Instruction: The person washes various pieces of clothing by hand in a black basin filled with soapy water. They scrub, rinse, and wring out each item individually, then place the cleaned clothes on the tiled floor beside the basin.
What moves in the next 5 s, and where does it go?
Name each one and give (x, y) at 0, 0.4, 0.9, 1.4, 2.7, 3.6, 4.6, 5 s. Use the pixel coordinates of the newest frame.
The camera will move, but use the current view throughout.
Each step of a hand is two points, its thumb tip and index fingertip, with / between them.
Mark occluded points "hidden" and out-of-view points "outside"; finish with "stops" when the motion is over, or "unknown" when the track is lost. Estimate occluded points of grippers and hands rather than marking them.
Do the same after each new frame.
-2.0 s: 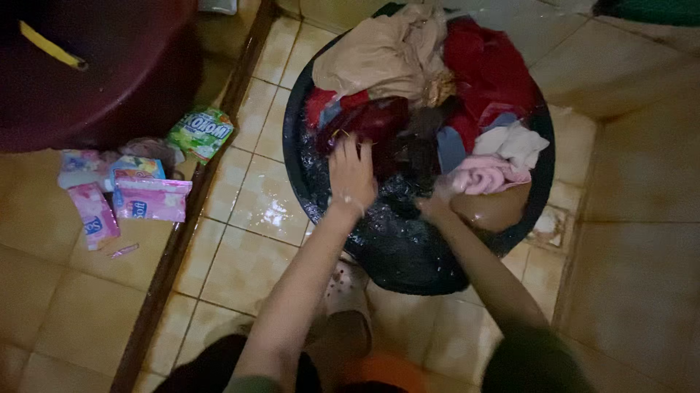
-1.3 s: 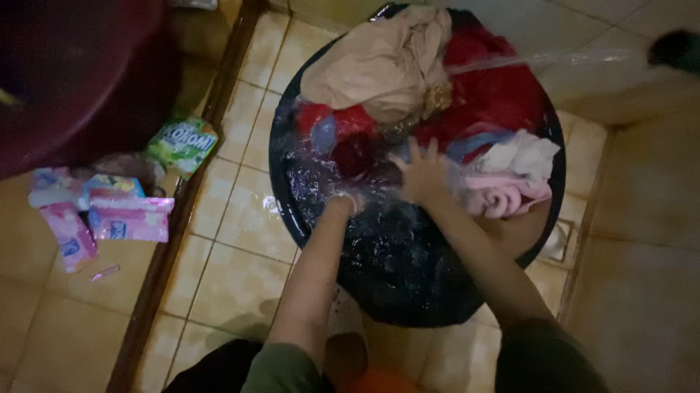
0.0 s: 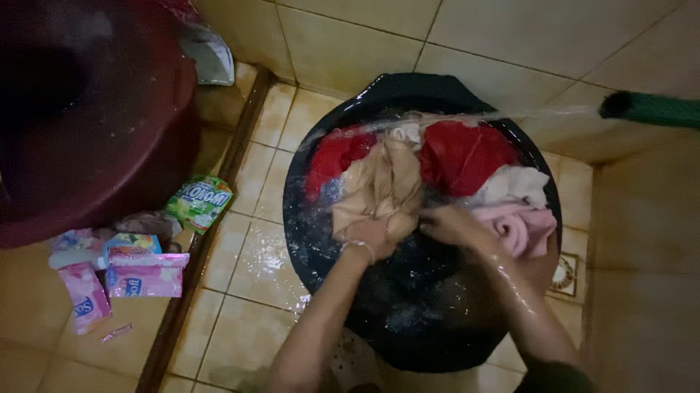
beige garment: (381, 186) (384, 211) (395, 186) (397, 189) (389, 195) (394, 183) (388, 160) (392, 155)
red garment: (465, 155) (453, 158) (424, 233) hidden (438, 196) stops
pink garment: (516, 227) (516, 227) (516, 227) (516, 227) (516, 227) (504, 221) hidden hidden
white garment: (512, 186) (512, 186) (512, 186) (512, 186) (512, 186) (512, 186) (490, 152) (483, 154)
brown garment: (530, 267) (530, 267) (530, 267) (530, 267) (530, 267) (530, 267) (537, 200) (536, 181)
left hand: (396, 242)/(386, 221) (394, 284)/(395, 264) (395, 245)/(390, 225) (387, 277)/(384, 271) (385, 221)/(385, 192) (377, 212)/(371, 196) (423, 245)/(419, 233) (420, 217)/(416, 206)
right hand: (422, 225)/(423, 209) (412, 186)/(437, 141) (400, 272)/(410, 258) (376, 234)/(381, 222) (392, 174)/(405, 148) (464, 261)/(484, 211) (465, 168)/(475, 155) (460, 206)/(461, 202)

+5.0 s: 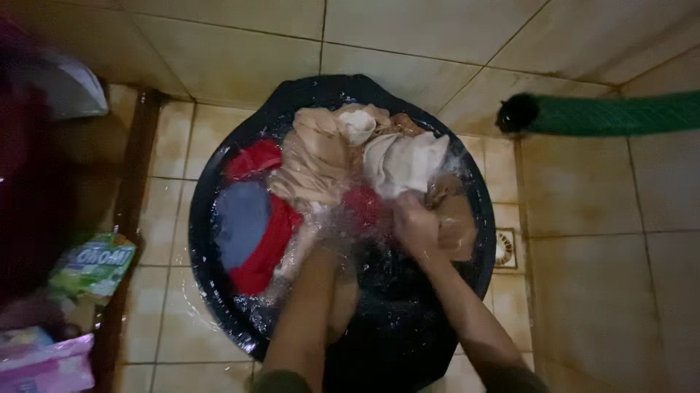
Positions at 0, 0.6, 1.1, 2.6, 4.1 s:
beige garment: (312, 169) (308, 184) (302, 179) (316, 155) (425, 167)
pink garment: hidden (459, 243) (449, 227) (449, 227) (307, 268)
white garment: (402, 162) (408, 152) (398, 155) (421, 195) (367, 247)
brown garment: (454, 218) (454, 218) (454, 218) (421, 265) (341, 332)
left hand: (360, 224)/(354, 212) (343, 323)/(341, 309) (371, 257)/(362, 245) (363, 250)/(349, 240) (296, 242)/(294, 229)
right hand: (395, 210)/(395, 205) (400, 203)/(403, 185) (384, 172)/(384, 159) (339, 266)/(344, 241) (345, 303)/(335, 267)

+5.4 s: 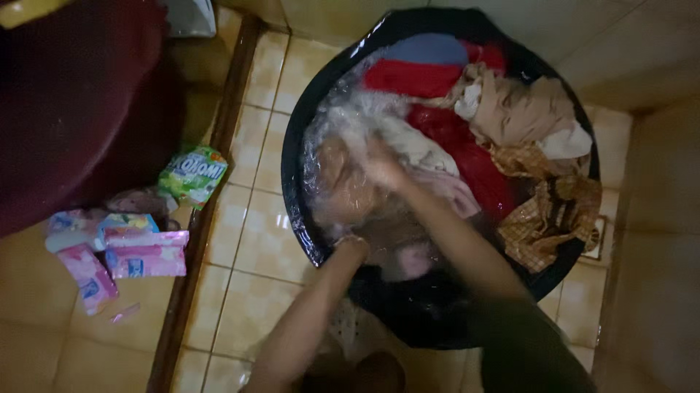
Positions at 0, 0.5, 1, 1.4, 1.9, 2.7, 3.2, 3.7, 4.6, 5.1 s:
beige garment: (523, 109) (523, 109) (523, 109) (523, 109) (523, 109) (572, 155) (553, 102) (505, 84) stops
red and blue garment: (421, 66) (421, 66) (421, 66) (421, 66) (421, 66) (421, 66) (421, 66) (448, 60) (376, 104) (367, 219)
white garment: (410, 147) (387, 134) (380, 134) (403, 150) (403, 150) (403, 150) (397, 132) (387, 138) (370, 208) (536, 193)
brown garment: (348, 186) (343, 181) (330, 183) (343, 195) (343, 195) (338, 168) (358, 184) (354, 203) (375, 247) (470, 210)
left hand: (406, 237)/(382, 198) (397, 190)/(389, 168) (345, 236)/(352, 220) outside outside (381, 214)/(384, 133) (381, 156)/(382, 140) (363, 162)/(360, 150) (378, 235)/(376, 222) (415, 255)/(417, 240)
right hand: (357, 176)/(356, 144) (404, 213)/(399, 181) (394, 168)/(398, 143) (414, 207)/(420, 178) (436, 259)/(436, 223) (453, 163)/(467, 99) (470, 137)/(485, 110) (399, 100)/(402, 59) (349, 191)/(354, 166) (424, 281)/(413, 268)

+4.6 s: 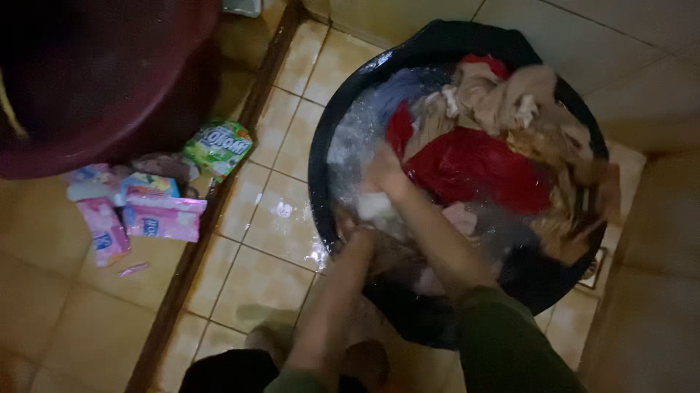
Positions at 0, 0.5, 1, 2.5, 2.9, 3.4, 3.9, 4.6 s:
beige garment: (514, 100) (514, 100) (374, 154) (397, 218) (425, 244) hidden hidden hidden
red and blue garment: (399, 109) (378, 211) (457, 263) (503, 236) (510, 236) (465, 255) hidden hidden
white garment: (377, 207) (537, 211) stops
brown garment: (377, 246) (456, 205) (597, 133) stops
yellow-brown plaid garment: (569, 196) (569, 196) (569, 196) (412, 133) (399, 174) (397, 148) (408, 143) (427, 115)
left hand: (384, 232)/(383, 220) (418, 251)/(421, 238) (408, 214)/(397, 159) (380, 167)/(382, 158) (391, 248)/(376, 242) (421, 204)/(413, 186) (414, 168)/(415, 145) (450, 176)/(472, 124)
right hand: (362, 187)/(369, 165) (421, 279)/(413, 266) (476, 251)/(493, 212) (395, 164)/(393, 134) (458, 271)/(465, 217) (405, 251)/(405, 235) (386, 225)/(391, 213) (384, 224)/(388, 211)

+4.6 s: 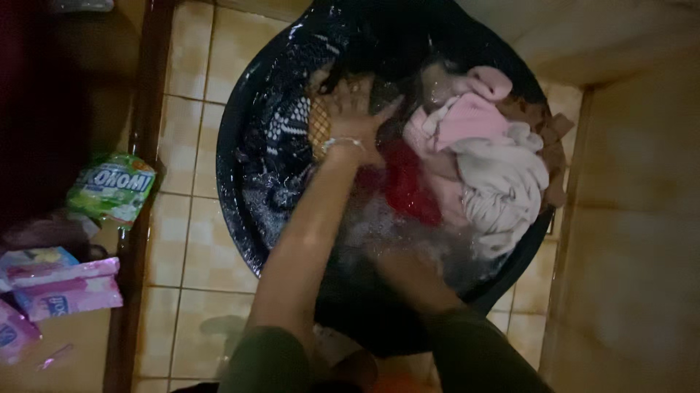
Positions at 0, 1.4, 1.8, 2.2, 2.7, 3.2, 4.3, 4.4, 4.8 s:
red garment: (402, 183) (402, 183) (388, 146) (381, 142) (337, 154) stops
red and blue garment: hidden hidden (377, 265) (377, 265) (377, 265) hidden (319, 235) (319, 242) (317, 248)
white garment: (501, 186) (469, 142) (477, 131) (467, 138) (419, 164) (391, 135) (424, 126) stops
brown garment: (544, 136) (544, 136) (544, 136) (525, 144) (450, 194) stops
yellow-brown plaid garment: (334, 115) (308, 194) (314, 187) (356, 200) (334, 205) (304, 213) (368, 111) stops
black garment with white pattern: (287, 122) (287, 122) (287, 122) (287, 122) (287, 122) (287, 122) (287, 122) (287, 122) (317, 137)
left hand: (382, 171)/(393, 105) (360, 181)/(359, 133) (354, 170)/(357, 147) (350, 142)/(347, 118) (352, 126)/(342, 97) (357, 221)/(342, 167) (305, 181)/(305, 159) (319, 193)/(323, 169) (332, 179)/(340, 123)
right hand: (329, 231)/(330, 215) (390, 113)/(404, 74) (383, 142)/(390, 100) (453, 204)/(489, 155) (373, 227)/(377, 186) (353, 141)/(369, 110) (336, 197)/(352, 178) (335, 189)/(350, 171) (343, 208)/(353, 189)

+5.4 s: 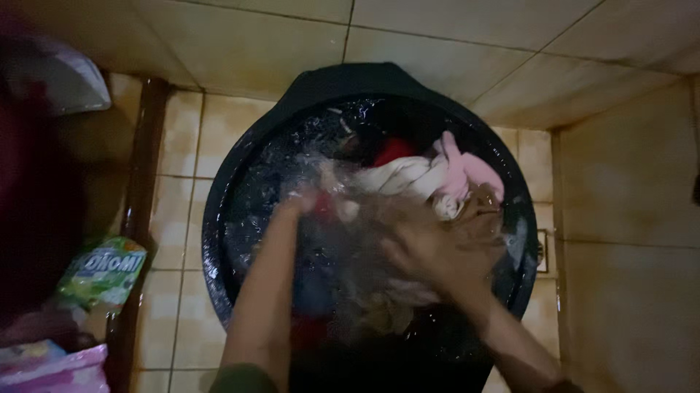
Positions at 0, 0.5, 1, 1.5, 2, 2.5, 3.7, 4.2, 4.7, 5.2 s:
red and blue garment: (312, 295) (312, 295) (300, 265) (294, 240) (280, 279) (298, 257) (302, 380) stops
white garment: (407, 178) (382, 159) (388, 153) (415, 182) stops
brown garment: (448, 229) (409, 223) (418, 219) (424, 238) (417, 210) (424, 234) (424, 234) (410, 224) (454, 320) outside
black garment with white pattern: (290, 180) (279, 175) (298, 192) stops
left hand: (319, 190)/(317, 186) (317, 207)/(305, 187) (331, 282)/(313, 255) (312, 252)/(308, 243) (361, 329)/(345, 295) (349, 274)/(342, 252) (343, 368)/(332, 342) (395, 338)/(385, 319) (410, 363)/(356, 288) (471, 310)/(365, 263)
right hand: (386, 247)/(383, 219) (347, 174)/(346, 145) (353, 181)/(354, 147) (357, 291)/(368, 243) (335, 237)/(348, 201) (369, 346)/(359, 300) (360, 316)/(362, 290) (391, 273)/(418, 233) (483, 310)/(480, 284) unknown

